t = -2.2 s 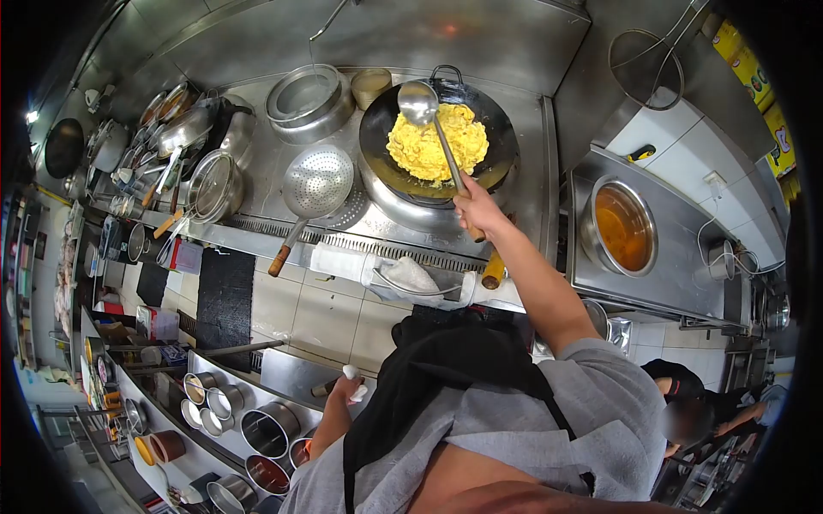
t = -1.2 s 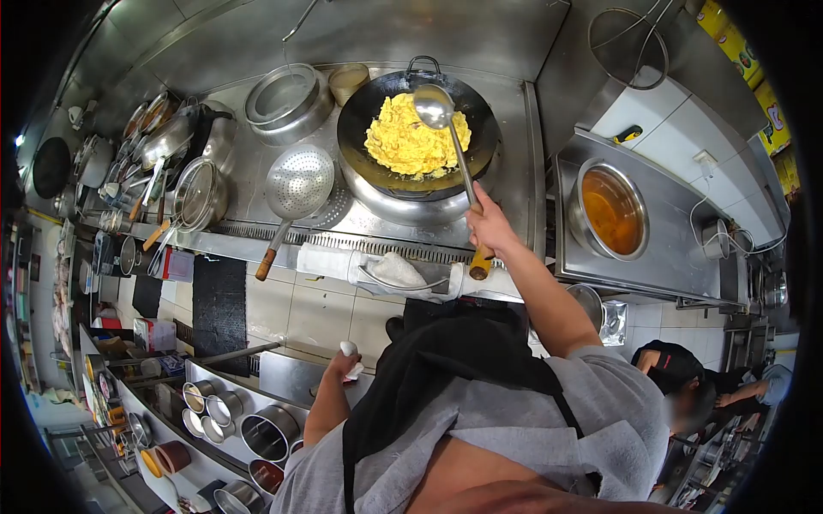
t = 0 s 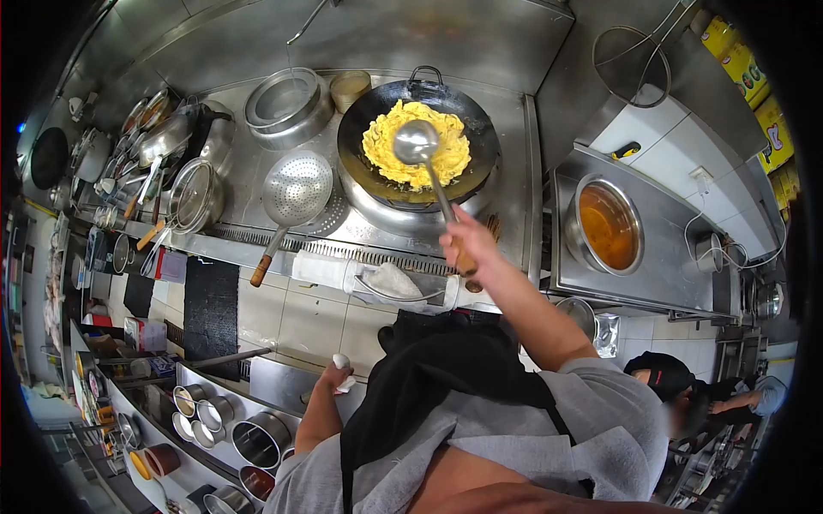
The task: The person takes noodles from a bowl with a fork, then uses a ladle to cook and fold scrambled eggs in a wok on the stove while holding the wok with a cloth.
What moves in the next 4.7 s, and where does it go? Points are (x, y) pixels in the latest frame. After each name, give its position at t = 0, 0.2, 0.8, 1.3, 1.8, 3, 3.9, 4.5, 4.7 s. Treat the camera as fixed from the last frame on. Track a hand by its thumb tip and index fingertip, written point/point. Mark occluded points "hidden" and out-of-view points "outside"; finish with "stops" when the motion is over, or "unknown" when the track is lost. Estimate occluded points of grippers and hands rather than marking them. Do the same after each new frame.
steel ladle with wooden handle: (436, 185) (440, 170) (458, 184) (448, 179) (466, 181) (515, 265) (514, 271) stops
white cloth: (343, 370) (342, 369) (341, 360) (340, 356) (344, 289) (363, 331) (370, 397) (392, 384) (388, 384)
left hand: (353, 370)/(350, 367) (351, 367)/(348, 364) (350, 361)/(345, 359) (350, 358)/(343, 356) (351, 288)/(351, 283) (373, 336)/(369, 330) (380, 401)/(374, 398) (405, 391)/(392, 389) (401, 392)/(387, 390)
right hand: (450, 221)/(454, 203) (436, 217)/(448, 196) (450, 234)/(461, 212) (441, 236)/(455, 213) (495, 269)/(496, 232) (511, 328)/(513, 307) (521, 386)/(518, 375) (534, 406)/(532, 395) (532, 402)/(530, 391)

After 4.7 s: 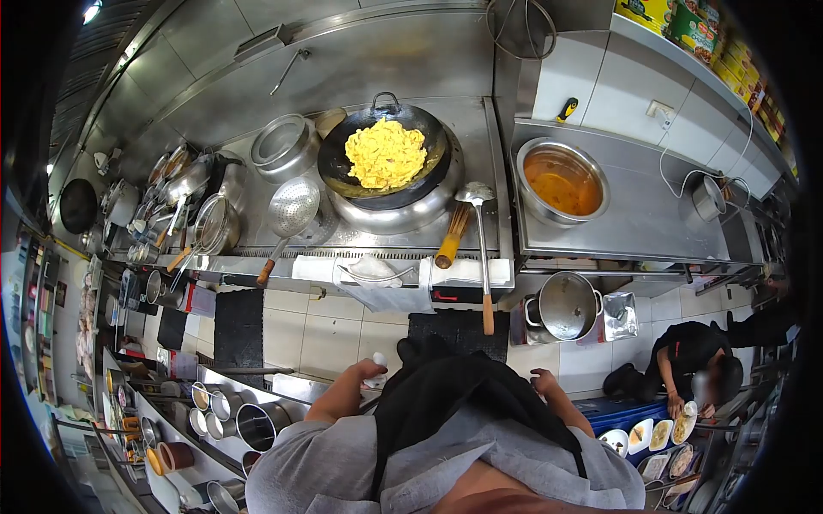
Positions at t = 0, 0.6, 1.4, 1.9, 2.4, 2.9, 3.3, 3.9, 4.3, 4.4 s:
right hand: (532, 380)/(529, 370) (524, 365)/(522, 355) (522, 359)/(520, 350) (525, 362)/(522, 353) (523, 365)/(521, 357) (518, 366)/(516, 357) (520, 365)/(518, 356) (518, 364)/(515, 355) (521, 366)/(515, 355) (524, 365)/(515, 355)

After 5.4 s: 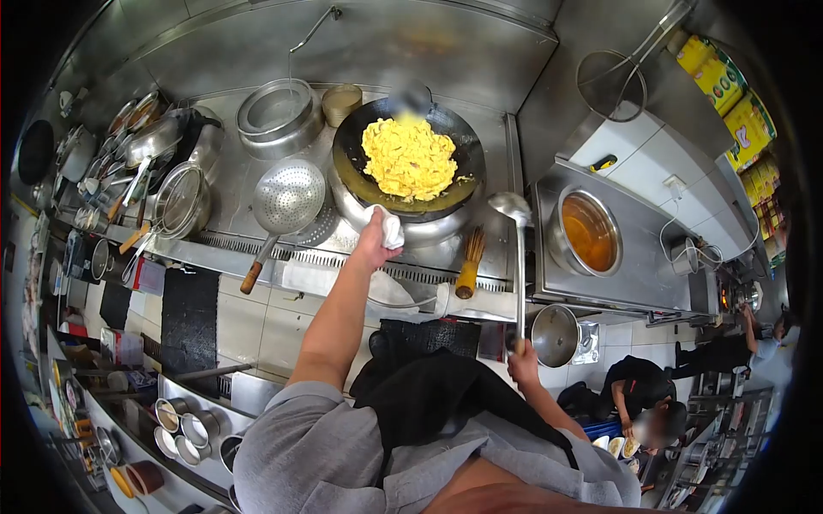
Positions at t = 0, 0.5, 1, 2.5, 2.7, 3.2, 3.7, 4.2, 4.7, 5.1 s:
steel ladle with wooden handle: (521, 263) (465, 230) (454, 204) (444, 162) (432, 168) (415, 168) (418, 199) (450, 195) (439, 183) (463, 176)
white cloth: (388, 226) (396, 215) (392, 228) (302, 310) (290, 317) (341, 283) (405, 216) (397, 213) stops
left hand: (378, 207)/(396, 219) (398, 206)/(402, 210) (394, 221)/(397, 223) (302, 296)/(309, 297) (286, 304)/(293, 306) (336, 269)/(342, 270) (403, 201)/(411, 211) (400, 202)/(400, 206) (388, 194)/(394, 205) (397, 203)/(398, 207)
right hand: (509, 354)/(511, 345) (500, 282)/(493, 243) (502, 247)/(478, 214) (447, 188)/(445, 169) (432, 185)/(430, 170) (424, 192)/(418, 173) (438, 221)/(428, 204) (461, 223)/(455, 204) (440, 209)/(437, 191) (461, 207)/(458, 189)

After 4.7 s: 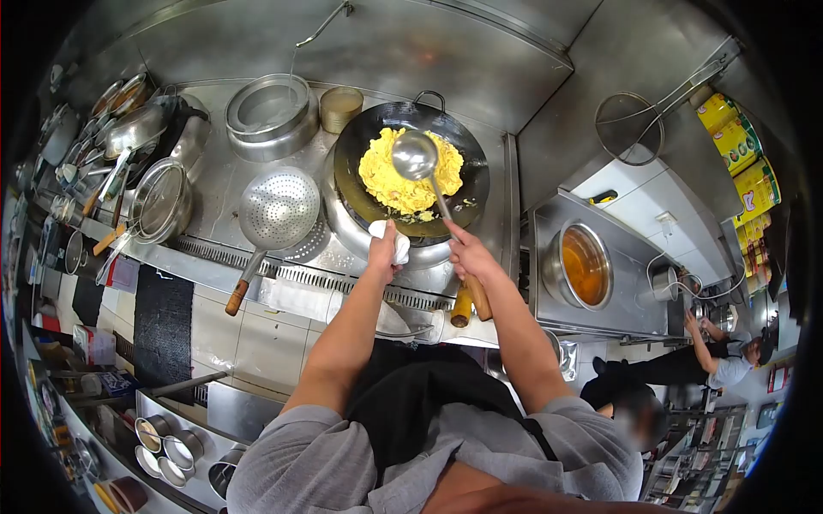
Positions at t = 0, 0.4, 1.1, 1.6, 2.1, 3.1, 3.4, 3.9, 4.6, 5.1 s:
steel ladle with wooden handle: (444, 208) (469, 201) (466, 177) (444, 192) (425, 185) (446, 206) (435, 204) (429, 191) (450, 228) (469, 219)
right hand: (451, 243)/(447, 222) (471, 241)/(468, 221) (467, 207)/(465, 189) (447, 217)/(444, 201) (426, 211)/(422, 195) (453, 237)/(448, 220) (442, 234)/(437, 216) (430, 210)/(426, 194) (461, 261)/(454, 242) (473, 251)/(468, 233)

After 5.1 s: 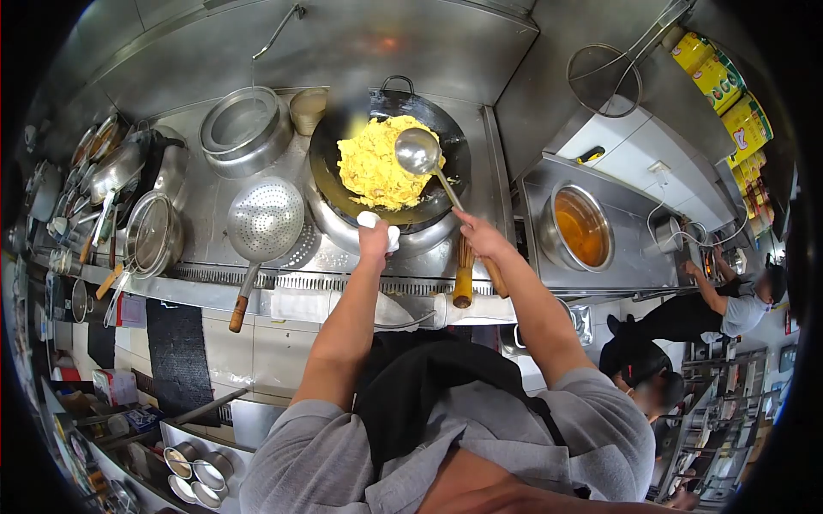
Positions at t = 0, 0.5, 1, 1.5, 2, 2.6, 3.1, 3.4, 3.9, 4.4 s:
steel ladle with wooden handle: (453, 198) (449, 168) (420, 157) (404, 166) (414, 174) (418, 188) (457, 195) (458, 175) (433, 166) (422, 194)
right hand: (462, 230)/(454, 212) (451, 195)/(446, 178) (424, 182)/(417, 168) (409, 189)/(402, 176) (418, 201)/(411, 185) (432, 221)/(424, 202) (463, 228)/(456, 211) (466, 206)/(459, 188) (438, 195)/(433, 177) (440, 232)/(429, 215)

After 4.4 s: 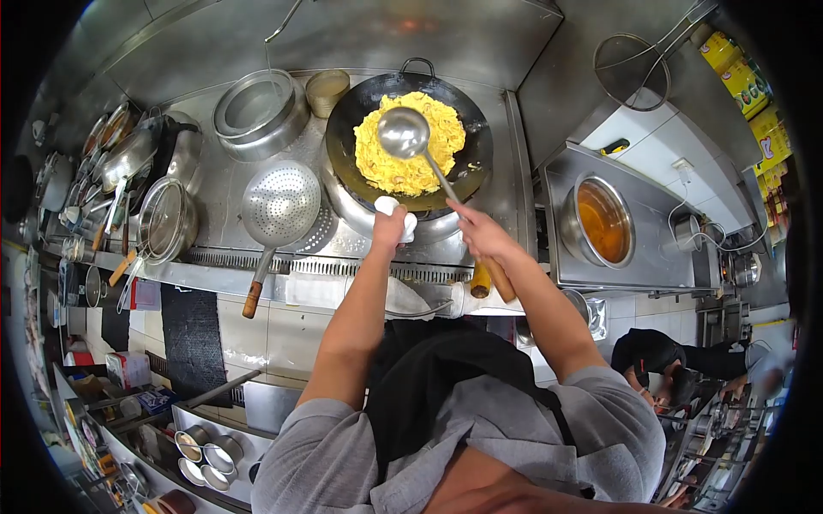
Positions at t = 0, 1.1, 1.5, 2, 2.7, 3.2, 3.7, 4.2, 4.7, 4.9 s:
steel ladle with wooden handle: (442, 181) (475, 225) (497, 230) (495, 240) (473, 166) (448, 154) (429, 162) (429, 169) (434, 181) (450, 181)
black wok: (409, 141) (410, 146) (412, 172) (408, 198) (408, 143) stops
white cloth: (397, 216) (403, 217) (407, 241) (388, 259) (395, 216) (384, 242) (371, 259) (404, 217) (397, 214) (397, 215)
yellow scrambled eggs: (409, 143) (408, 143) (402, 194) (411, 159) (406, 137) (403, 138) (404, 146) (406, 143) stops
left hand: (403, 206)/(403, 213) (405, 208)/(408, 210) (406, 228)/(410, 228) (388, 247)/(395, 249) (400, 206)/(401, 206) (371, 224)/(391, 232) (355, 241)/(379, 247) (407, 206)/(408, 209) (399, 206)/(397, 204) (397, 207)/(396, 205)
right hand: (460, 221)/(449, 203) (518, 283)/(504, 247) (574, 281)/(537, 242) (574, 291)/(542, 252) (476, 202)/(474, 180) (456, 189)/(452, 170) (438, 187)/(431, 171) (443, 199)/(433, 181) (452, 214)/(440, 199) (471, 222)/(458, 205)

